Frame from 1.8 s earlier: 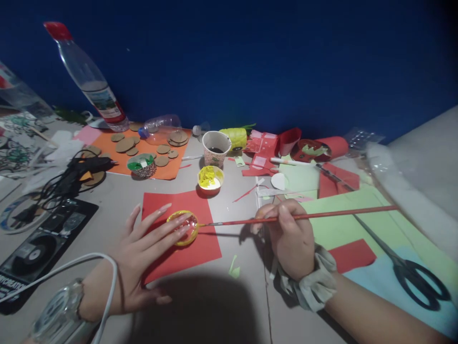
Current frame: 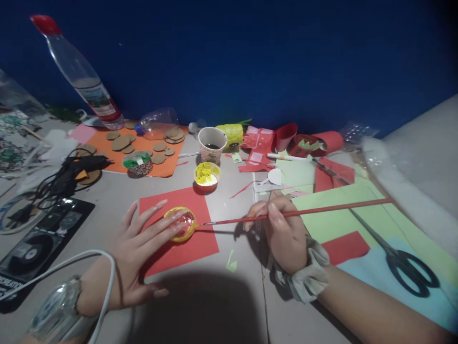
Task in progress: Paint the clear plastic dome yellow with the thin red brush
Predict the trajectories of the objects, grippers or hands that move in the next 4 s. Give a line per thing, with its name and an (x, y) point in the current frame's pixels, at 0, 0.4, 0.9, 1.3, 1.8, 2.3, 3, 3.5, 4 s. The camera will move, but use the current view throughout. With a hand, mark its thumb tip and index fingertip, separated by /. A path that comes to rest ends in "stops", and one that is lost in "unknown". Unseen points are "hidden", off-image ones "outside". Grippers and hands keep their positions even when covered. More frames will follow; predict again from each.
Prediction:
thin red paintbrush: (293, 213) (285, 208) (280, 207) (283, 207) (285, 205) (281, 206) (281, 207) (278, 205) (277, 206)
right hand: (269, 203)/(264, 215) (268, 198)/(265, 212) (265, 201)/(260, 214) (269, 196)/(264, 210) (272, 195)/(266, 207) (269, 194)/(263, 208) (269, 195)/(264, 211) (266, 194)/(263, 210) (262, 197)/(259, 213)

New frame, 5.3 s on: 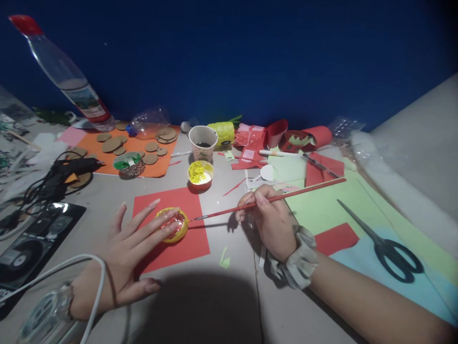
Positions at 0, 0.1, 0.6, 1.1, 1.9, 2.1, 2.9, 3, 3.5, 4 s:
left hand: (164, 280)/(175, 223) (164, 281)/(175, 223) (158, 291)/(174, 226) (158, 300)/(174, 228) (160, 304)/(174, 225) (160, 302)/(173, 225) (162, 298)/(175, 225) stops

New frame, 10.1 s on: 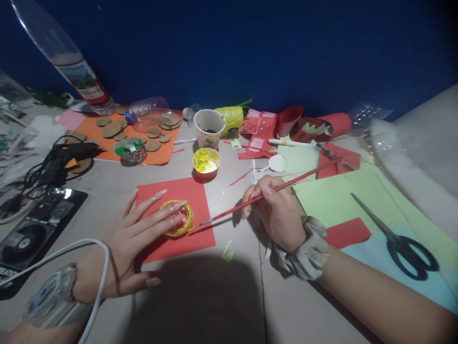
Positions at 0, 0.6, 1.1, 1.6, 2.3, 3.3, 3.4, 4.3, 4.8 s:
thin red paintbrush: (265, 195) (296, 212) (309, 248) (299, 259) (294, 245) (301, 176) (303, 175) (309, 163) (302, 159)
clear plastic dome with yellow paint: (177, 218) (167, 208) stops
red square paper sheet: (175, 220) (168, 211) (165, 210) stops
left hand: (164, 280)/(181, 215) (164, 248)/(170, 202) (166, 247)/(171, 201) (165, 248)/(170, 200) (166, 250)/(171, 200) (166, 250)/(170, 202) (166, 249)/(170, 203) (165, 244)/(171, 204) (165, 242)/(170, 202)
right hand: (259, 181)/(258, 197) (250, 214)/(246, 215) (247, 244)/(237, 235) (241, 253)/(230, 245) (241, 244)/(232, 240) (264, 168)/(262, 172) (257, 165)/(255, 169) (252, 158)/(248, 167) (278, 150)/(274, 163)

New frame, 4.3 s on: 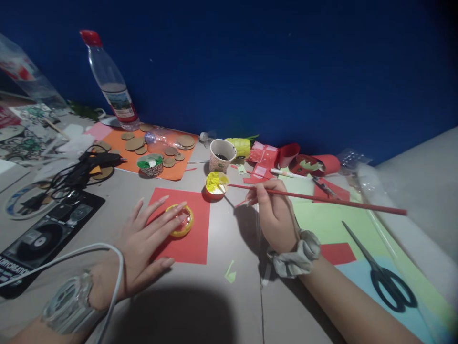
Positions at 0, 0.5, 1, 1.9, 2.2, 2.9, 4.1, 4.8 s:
thin red paintbrush: (308, 197) (301, 193) (276, 217) (272, 218) (271, 218) (274, 213) (275, 222) (277, 216)
right hand: (260, 186)/(255, 193) (282, 183)/(278, 193) (251, 212)/(246, 223) (247, 213)/(243, 224) (248, 212)/(242, 223) (249, 211)/(244, 220) (248, 216)/(244, 226) (250, 215)/(245, 222)

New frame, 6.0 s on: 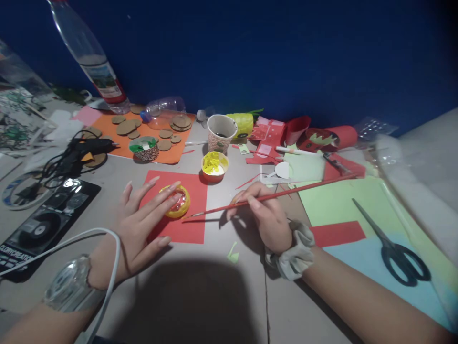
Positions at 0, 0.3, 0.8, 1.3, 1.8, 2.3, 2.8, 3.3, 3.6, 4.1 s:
thin red paintbrush: (273, 195) (282, 187) (279, 203) (294, 213) (289, 210) (288, 187) (277, 186) (271, 189) (270, 188) (268, 191)
left hand: (169, 231)/(179, 196) (169, 232)/(179, 196) (168, 229)/(180, 196) (167, 224)/(177, 191) (166, 222)/(178, 191) (172, 232)/(177, 196) (167, 242)/(173, 196) (163, 259)/(173, 194) (166, 242)/(174, 194) (166, 235)/(175, 197)
right hand: (248, 194)/(243, 202) (255, 187)/(251, 196) (246, 199)/(240, 205) (246, 211)/(238, 210) (251, 202)/(244, 206) (259, 181)/(253, 189) (256, 179)/(250, 188) (249, 187)/(242, 198) (253, 184)/(245, 194) (249, 187)/(243, 198)

